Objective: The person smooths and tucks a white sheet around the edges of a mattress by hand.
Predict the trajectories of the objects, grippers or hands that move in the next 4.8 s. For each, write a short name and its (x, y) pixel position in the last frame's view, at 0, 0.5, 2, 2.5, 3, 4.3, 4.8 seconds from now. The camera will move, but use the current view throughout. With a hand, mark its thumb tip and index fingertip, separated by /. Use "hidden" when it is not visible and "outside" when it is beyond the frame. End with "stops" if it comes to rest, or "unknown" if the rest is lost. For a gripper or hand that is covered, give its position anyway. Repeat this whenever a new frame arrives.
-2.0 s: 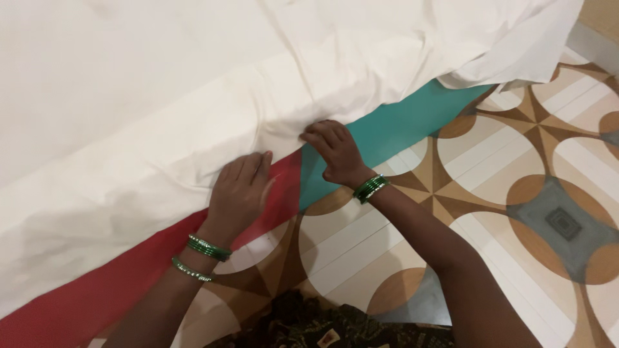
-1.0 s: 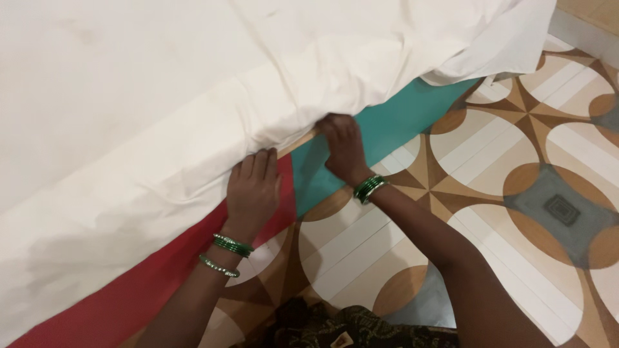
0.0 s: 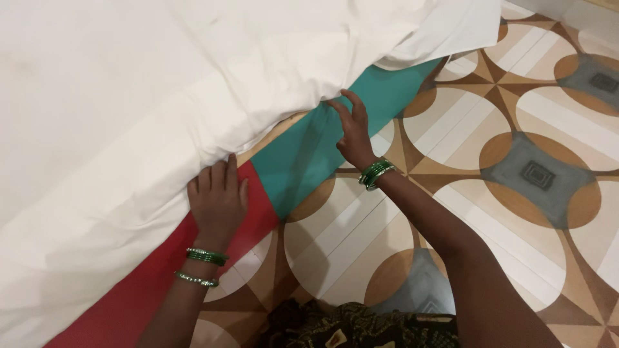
white bed sheet: (164, 102) (163, 106) (134, 120) (144, 119) (151, 110) (222, 77) (261, 58)
left hand: (246, 180)/(231, 156) (245, 174)/(231, 156) (195, 141)/(185, 126) (260, 171)/(264, 135) (260, 165)/(265, 145) (332, 99)/(313, 51) (327, 78)/(323, 55)
right hand: (348, 136)/(328, 105) (338, 135)/(314, 112) (316, 127)/(284, 97) (274, 133)/(258, 106) (305, 133)/(273, 117) (350, 135)/(376, 94) (420, 137)/(460, 108)

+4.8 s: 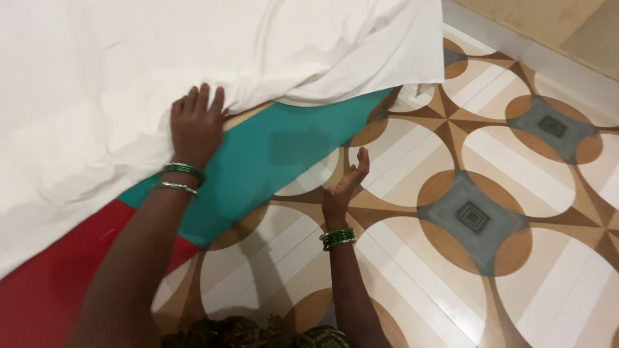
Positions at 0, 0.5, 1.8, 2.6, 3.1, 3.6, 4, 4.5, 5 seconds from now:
white bed sheet: (145, 82) (124, 66) (92, 133) (79, 122) (81, 128) (59, 127) (49, 117) (50, 104) (59, 106)
left hand: (229, 107)/(221, 84) (208, 70)/(189, 62) (202, 127)/(205, 124) (194, 137)/(196, 120) (218, 145)/(192, 101) (208, 104)/(205, 107) (183, 78)/(188, 85) (181, 75)/(191, 71) (222, 110)/(230, 105)
right hand: (324, 174)/(364, 149) (363, 205)/(387, 164) (271, 102)/(257, 90) (264, 86)/(263, 67) (271, 87)/(274, 55) (230, 135)/(220, 93) (243, 151)/(225, 158) (244, 112)/(243, 75) (261, 96)/(271, 81)

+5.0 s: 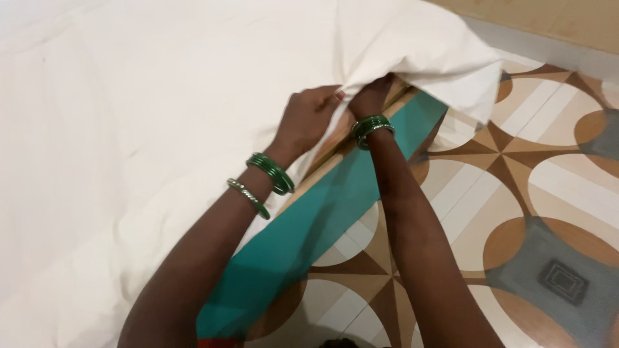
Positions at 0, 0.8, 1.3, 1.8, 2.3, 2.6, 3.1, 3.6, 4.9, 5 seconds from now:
white bed sheet: (174, 126) (170, 132) (174, 138) (178, 143) (175, 157) (176, 160) (161, 168) (178, 157) (157, 196) (159, 197)
left hand: (341, 96)/(343, 91) (330, 93)/(327, 94) (330, 107)/(333, 92) (272, 214)/(268, 189) (239, 241)/(243, 234) (250, 271)/(255, 267) (259, 276)/(258, 261) (286, 221)/(287, 189) (209, 288)/(206, 273) (202, 296)/(196, 282)
right hand: (353, 85)/(361, 68) (332, 88)/(325, 89) (343, 95)/(340, 87) (364, 134)/(358, 129) (372, 117)/(369, 111) (366, 121)/(364, 117) (397, 143)/(393, 142) (344, 142)/(326, 97) (343, 171)/(327, 165) (345, 170)/(330, 162)

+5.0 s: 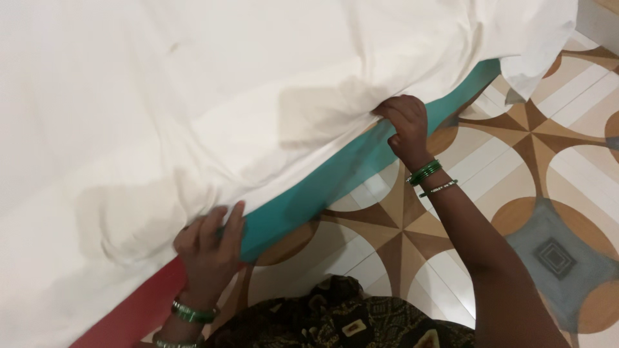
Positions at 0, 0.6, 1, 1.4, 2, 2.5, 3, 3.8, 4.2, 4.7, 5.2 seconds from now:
white bed sheet: (213, 116) (206, 124) (188, 142) (183, 156) (192, 146) (197, 126) (231, 105) (240, 81) (241, 73) (237, 76) (243, 80)
left hand: (243, 217)/(241, 203) (232, 235)/(239, 222) (193, 259)/(172, 246) (189, 271)/(170, 262) (164, 257)/(156, 249) (278, 238)/(274, 216) (287, 209)/(273, 185) (322, 188)/(316, 156) (336, 175)/(322, 145) (349, 177)/(335, 141) (357, 136)/(355, 126)
right hand: (392, 124)/(379, 113) (385, 132)/(383, 114) (377, 142)/(368, 124) (346, 150)/(339, 135) (361, 135)/(349, 129) (333, 172)/(301, 163) (341, 158)/(324, 152) (397, 128)/(372, 112) (422, 107)/(405, 92) (423, 109)/(411, 92) (423, 106)/(411, 92)

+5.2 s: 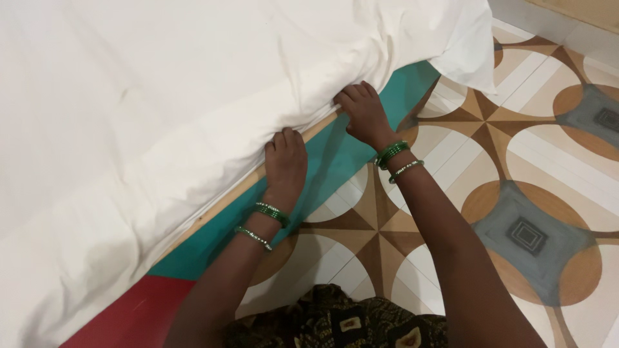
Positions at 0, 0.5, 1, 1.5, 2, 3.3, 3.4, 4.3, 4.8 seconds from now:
white bed sheet: (174, 111) (190, 102) (222, 84) (239, 65) (253, 48) (232, 58) (227, 56) (259, 41) (253, 40)
left hand: (294, 149)/(290, 140) (313, 145)/(297, 133) (338, 121)/(329, 106) (337, 118)/(325, 111) (337, 126)/(316, 117) (405, 24)/outside (405, 25)/outside (385, 37)/(360, 10) (365, 35)/(355, 20)
right hand: (352, 113)/(338, 103) (352, 110)/(340, 98) (336, 112)/(335, 97) (336, 112)/(332, 93) (329, 119)/(329, 94) (335, 136)/(334, 119) (333, 134)/(332, 118) (397, 73)/(377, 82) (423, 19)/(409, 5)

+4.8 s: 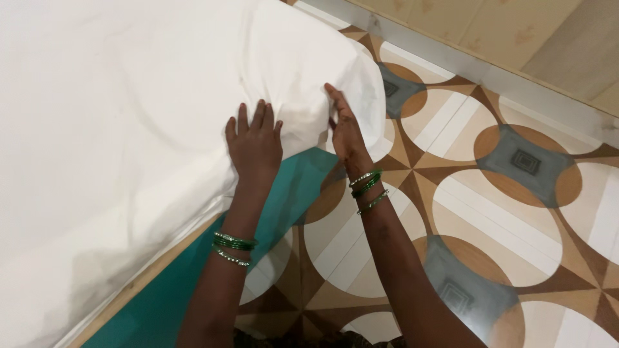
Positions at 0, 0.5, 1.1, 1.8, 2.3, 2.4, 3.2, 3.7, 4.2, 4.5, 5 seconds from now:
white bed sheet: (140, 130) (109, 126) (142, 95) (183, 89) (196, 88) (197, 89) (215, 91) (206, 106) (195, 119) (179, 115) (175, 122)
left hand: (277, 122)/(266, 105) (301, 132)/(287, 103) (302, 113)/(279, 76) (311, 97)/(315, 88) (323, 84)/(321, 78) (323, 84)/(322, 79) (357, 104)/(353, 95) (359, 96)/(343, 74) (390, 100)/(374, 74) (361, 85)/(345, 53) (327, 81)/(314, 53)
right hand: (340, 104)/(326, 86) (386, 94)/(384, 92) (354, 90)/(341, 68) (372, 70)/(347, 62) (364, 110)/(346, 110) (357, 128)/(336, 118) (348, 131)/(354, 101) (356, 157)/(348, 120) (386, 124)/(368, 114) (345, 123)/(336, 107) (372, 74)/(351, 77)

